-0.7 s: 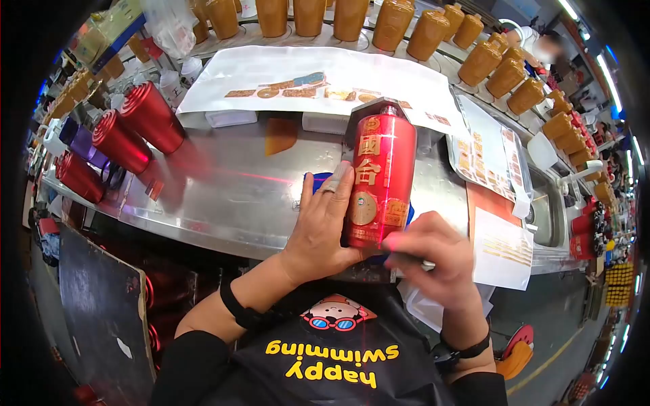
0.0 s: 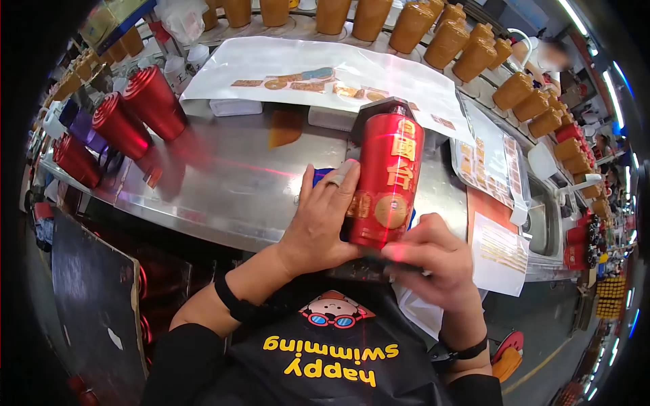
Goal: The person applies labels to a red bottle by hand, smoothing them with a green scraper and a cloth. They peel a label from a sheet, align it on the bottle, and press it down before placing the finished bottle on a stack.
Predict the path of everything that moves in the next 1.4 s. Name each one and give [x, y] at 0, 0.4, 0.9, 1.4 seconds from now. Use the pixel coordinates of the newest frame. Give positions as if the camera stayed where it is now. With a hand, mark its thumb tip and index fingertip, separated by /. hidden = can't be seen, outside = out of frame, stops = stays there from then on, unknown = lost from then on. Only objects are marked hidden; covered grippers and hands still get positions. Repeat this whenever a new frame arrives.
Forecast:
green scraper: [396, 263] [434, 232] [433, 230] [429, 210]
left hand: [373, 249]/[357, 164] [368, 253]/[357, 176] [362, 223]/[350, 201] [363, 213]/[363, 186]
right hand: [398, 255]/[396, 233] [438, 220]/[440, 211] [438, 214]/[439, 204] [431, 211]/[427, 179]

